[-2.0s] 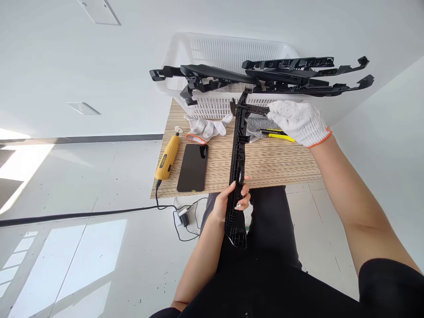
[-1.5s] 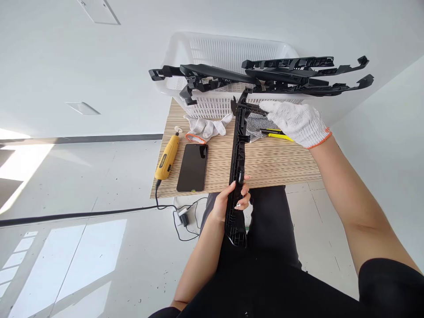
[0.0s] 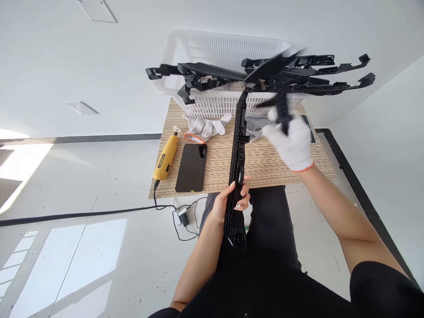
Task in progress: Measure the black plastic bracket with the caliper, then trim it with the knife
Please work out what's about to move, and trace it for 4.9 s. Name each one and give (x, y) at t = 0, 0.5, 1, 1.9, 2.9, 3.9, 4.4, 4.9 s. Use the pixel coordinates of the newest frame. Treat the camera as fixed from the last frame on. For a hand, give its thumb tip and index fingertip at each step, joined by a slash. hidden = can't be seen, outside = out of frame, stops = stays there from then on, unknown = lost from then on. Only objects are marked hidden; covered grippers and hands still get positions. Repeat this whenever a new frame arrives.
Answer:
long black plastic bracket: (238, 163) (245, 136) (246, 125) (244, 129) (249, 127) stops
black caliper: (282, 99) (242, 100) (258, 92) (264, 122) hidden (264, 127) (263, 132) (263, 137)
left hand: (237, 183)/(248, 177) (237, 188)/(253, 179) (250, 193)/(248, 182) (253, 199)/(258, 192) (250, 195)/(255, 194) stops
right hand: (269, 127)/(266, 113) (253, 117)/(254, 105) (258, 105)/(267, 106) (271, 129)/(278, 132) unknown

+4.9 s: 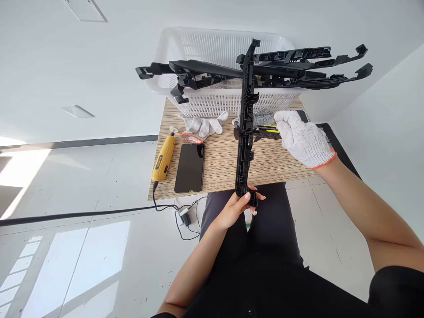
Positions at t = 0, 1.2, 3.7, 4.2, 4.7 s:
black caliper: (261, 134) (264, 141) hidden (337, 123) (343, 134)
left hand: (250, 193)/(256, 191) (259, 206)/(257, 188) (264, 188)/(262, 179) (264, 196)/(262, 186) (263, 198)/(262, 187)
right hand: (281, 124)/(282, 117) (286, 131)/(284, 131) unknown

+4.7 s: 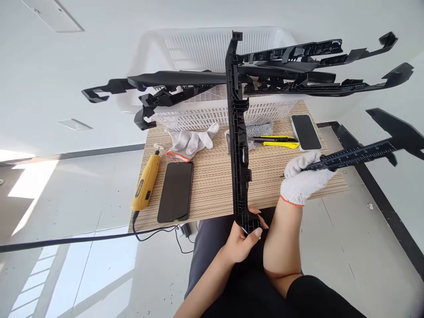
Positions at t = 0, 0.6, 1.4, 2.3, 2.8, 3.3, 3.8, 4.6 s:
long black plastic bracket: (238, 135) (237, 131) (238, 130) (238, 131) (238, 132) (236, 137) (237, 140) (232, 94)
black caliper: (361, 154) (365, 169) (366, 186) (289, 155) (261, 163) (254, 168) (260, 166) (260, 166)
yellow and black utility knives: (277, 141) (277, 141) (277, 141) (277, 141) (277, 141) (277, 141) (271, 139) (289, 168)
left hand: (259, 230)/(258, 214) (259, 231)/(258, 215) (260, 230)/(258, 216) (259, 228)/(259, 212) (258, 230)/(259, 210) (255, 229)/(255, 211) (256, 224)/(255, 205) (259, 174)/(252, 165)
right hand: (330, 159)/(287, 154) (340, 167)/(313, 182) (334, 181)/(312, 191) (299, 169)/(291, 155) (279, 166)/(273, 162) (280, 164)/(272, 150) (277, 144)/(276, 133) (287, 177)/(291, 162)

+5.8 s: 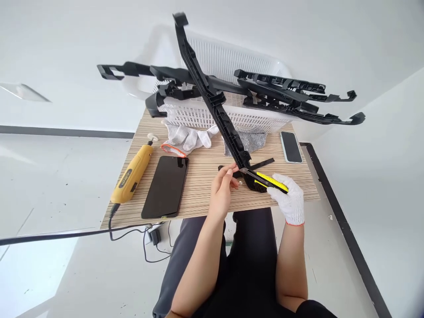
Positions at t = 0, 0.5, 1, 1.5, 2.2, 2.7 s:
long black plastic bracket: (216, 108) (223, 122) (265, 124) (257, 126) (261, 130) (284, 139)
yellow and black utility knives: (268, 181) (262, 188) (242, 218) (221, 229) (221, 228) (224, 229)
black plastic bracket with smooth face: (180, 75) (180, 75) (180, 75) (180, 75) (246, 69) (226, 77)
left hand: (231, 169)/(237, 165) (246, 161)/(244, 154) (267, 158)/(260, 158) (235, 113)/(220, 87) (277, 74)/(286, 63) (303, 108)/(306, 99)
right hand: (267, 188)/(272, 177) (261, 195)/(262, 182) (248, 233)/(241, 216) (228, 240)/(223, 220) (230, 239)/(225, 222) (232, 240)/(227, 222)

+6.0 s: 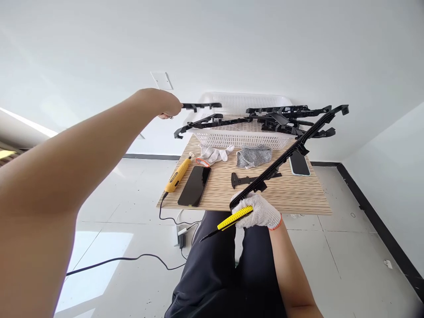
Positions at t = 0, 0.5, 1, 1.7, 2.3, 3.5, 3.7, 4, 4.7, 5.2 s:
long black plastic bracket: (286, 155) (286, 155) (286, 154) (284, 156) (284, 156) (284, 156) (281, 157) (274, 165) stops
black plastic bracket with smooth face: (186, 104) (191, 113) (196, 121) stops
black plastic bracket with hooked end: (209, 124) (209, 124) (210, 124) (220, 117) (205, 108) (218, 119) stops
ribbed black plastic bracket: (277, 110) (277, 110) (277, 110) (277, 110) (277, 110) (277, 110) (277, 110) (269, 110) (299, 78) (300, 113)

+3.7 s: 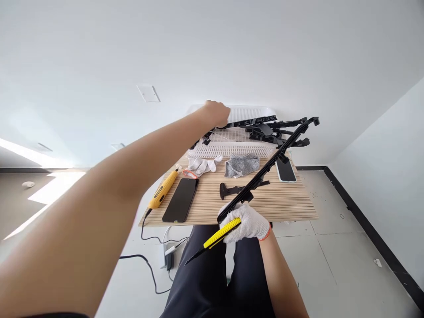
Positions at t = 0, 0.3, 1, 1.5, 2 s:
long black plastic bracket: (267, 166) (261, 173) (262, 170) (261, 171) (264, 169)
ribbed black plastic bracket: (249, 122) (253, 121) (275, 95) (280, 124) (273, 124)
left hand: (233, 122)/(234, 112) (260, 124)/(264, 119) (273, 94)/(278, 95) (274, 122)/(281, 123) (214, 140)/(219, 134)
right hand: (225, 246)/(223, 231) (226, 236)/(223, 227) (226, 239)/(222, 227) (226, 245)/(222, 227) (225, 245)/(222, 229)

